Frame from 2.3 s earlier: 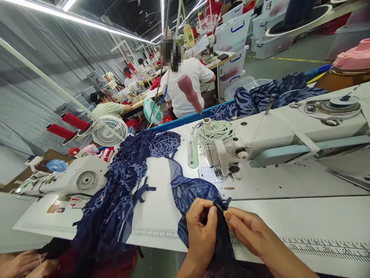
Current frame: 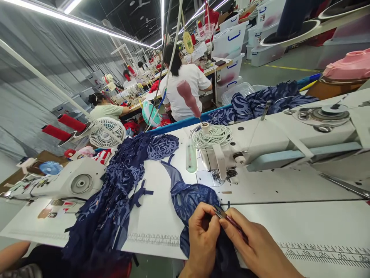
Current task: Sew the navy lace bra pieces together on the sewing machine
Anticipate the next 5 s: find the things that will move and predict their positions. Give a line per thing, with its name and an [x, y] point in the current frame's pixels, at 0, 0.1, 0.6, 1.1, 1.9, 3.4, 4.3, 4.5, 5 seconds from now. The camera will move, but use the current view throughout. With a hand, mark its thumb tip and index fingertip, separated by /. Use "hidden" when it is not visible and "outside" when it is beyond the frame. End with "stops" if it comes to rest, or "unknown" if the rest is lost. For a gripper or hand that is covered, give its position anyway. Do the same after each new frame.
pink-handled thread snips: [232, 222] [230, 217] [236, 223] [231, 224] [228, 224] [228, 222] [234, 223] [247, 205] [238, 212]
left hand: [217, 216]/[217, 222] [216, 216]/[215, 223] [213, 210]/[213, 216] [214, 210]/[214, 216] [214, 216]/[217, 221] [217, 215]/[217, 221] [221, 219]/[219, 225] [210, 217]/[210, 228] [210, 215]/[210, 219]
right hand: [222, 220]/[235, 234] [228, 218]/[240, 233] [228, 224]/[234, 232] [227, 227]/[237, 241] [228, 222]/[236, 244] [225, 223]/[233, 237] [218, 213]/[230, 227] [228, 206]/[237, 220] [222, 215]/[228, 217]

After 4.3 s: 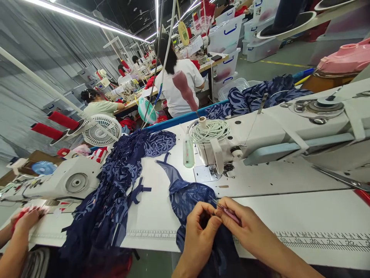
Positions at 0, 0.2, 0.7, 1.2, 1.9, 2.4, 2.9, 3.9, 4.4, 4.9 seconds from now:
navy lace bra piece: [198, 201] [201, 202] [201, 200] [198, 208] [196, 204] [197, 204] [198, 204] [199, 205] [200, 204] [182, 202]
pink-handled thread snips: [230, 215] [242, 197] [234, 205] [229, 204] [224, 233] [227, 221] [228, 222] [236, 212] [241, 206] [254, 197]
left hand: [218, 211]/[216, 217] [207, 210]/[208, 221] [207, 208]/[207, 212] [223, 221]/[212, 235] [215, 213]/[215, 226] [215, 212]/[217, 228] [216, 214]/[219, 229] [217, 221]/[220, 235] [212, 221]/[215, 231] [184, 195]/[192, 190]
right hand: [215, 206]/[226, 219] [225, 199]/[234, 211] [218, 207]/[225, 209] [220, 201]/[222, 209] [234, 237]/[230, 240] [231, 226]/[236, 236] [230, 226]/[238, 239] [229, 216]/[238, 239] [225, 205]/[229, 210] unknown

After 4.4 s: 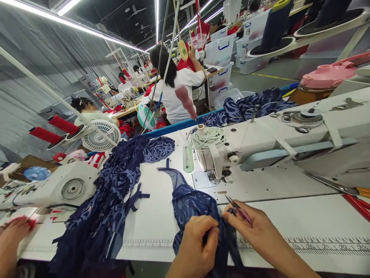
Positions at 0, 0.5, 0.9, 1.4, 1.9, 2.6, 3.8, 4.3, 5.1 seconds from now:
navy lace bra piece: [200, 210] [182, 207] [166, 211] [172, 203] [183, 201] [187, 207] [184, 202] [186, 205] [186, 205]
pink-handled thread snips: [240, 211] [252, 202] [261, 195] stops
left hand: [212, 227]/[215, 238] [184, 200]/[192, 195] [154, 200]/[156, 199] [162, 187]/[170, 183] [181, 198]/[182, 200] [176, 212]/[184, 212] [180, 200]/[184, 208] [187, 203]/[190, 192] [180, 203]/[181, 202]

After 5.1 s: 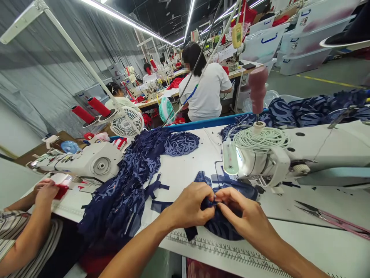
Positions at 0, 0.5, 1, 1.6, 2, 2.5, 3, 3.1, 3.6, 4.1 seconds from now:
navy lace bra piece: [216, 207] [211, 206] [215, 211] [213, 216] [210, 217] [213, 214] [214, 217] [214, 218] [199, 214] [183, 190]
left hand: [208, 203]/[210, 202] [198, 211]/[196, 192] [212, 202]/[218, 201] [215, 206]/[215, 208] [221, 203]/[216, 210] [214, 203]/[220, 205] [217, 209]/[221, 208] [218, 209]/[220, 209] [190, 203]/[192, 206] [196, 171]/[199, 176]
right hand: [222, 201]/[217, 199] [222, 197]/[221, 195] [222, 202]/[220, 199] [225, 208]/[219, 209] [227, 210]/[215, 209] [227, 203]/[221, 198] [226, 204]/[221, 201] [225, 204]/[220, 201] [200, 208]/[198, 214] [194, 177]/[204, 188]

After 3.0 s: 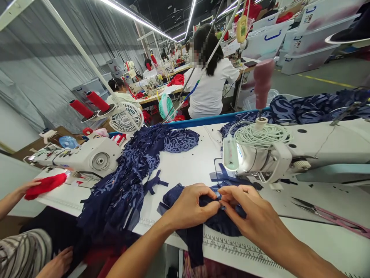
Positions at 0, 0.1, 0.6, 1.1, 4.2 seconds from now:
navy lace bra piece: [213, 212] [213, 213] [198, 209] [183, 185] [210, 196]
left hand: [216, 204]/[220, 203] [217, 204]/[219, 204] [189, 198]/[191, 202] [196, 167]/[198, 172] [244, 213]/[245, 198]
right hand: [225, 199]/[220, 196] [224, 200]/[219, 197] [199, 203]/[197, 209] [194, 172]/[204, 183] [262, 200]/[239, 192]

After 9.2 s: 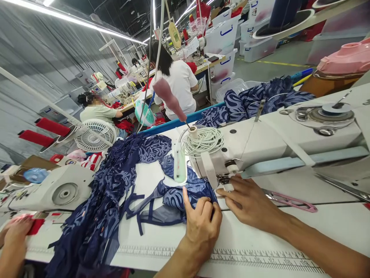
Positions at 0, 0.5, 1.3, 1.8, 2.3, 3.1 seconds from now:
left hand: [215, 207]/[219, 207] [205, 205]/[214, 201] [212, 201]/[212, 194] [207, 197]/[211, 191] [207, 196]/[210, 190] [204, 192]/[206, 187]
right hand: [228, 193]/[216, 195] [227, 194]/[217, 197] [227, 202]/[213, 199] [228, 202]/[213, 194] [227, 202]/[212, 194] [225, 197]/[209, 189]

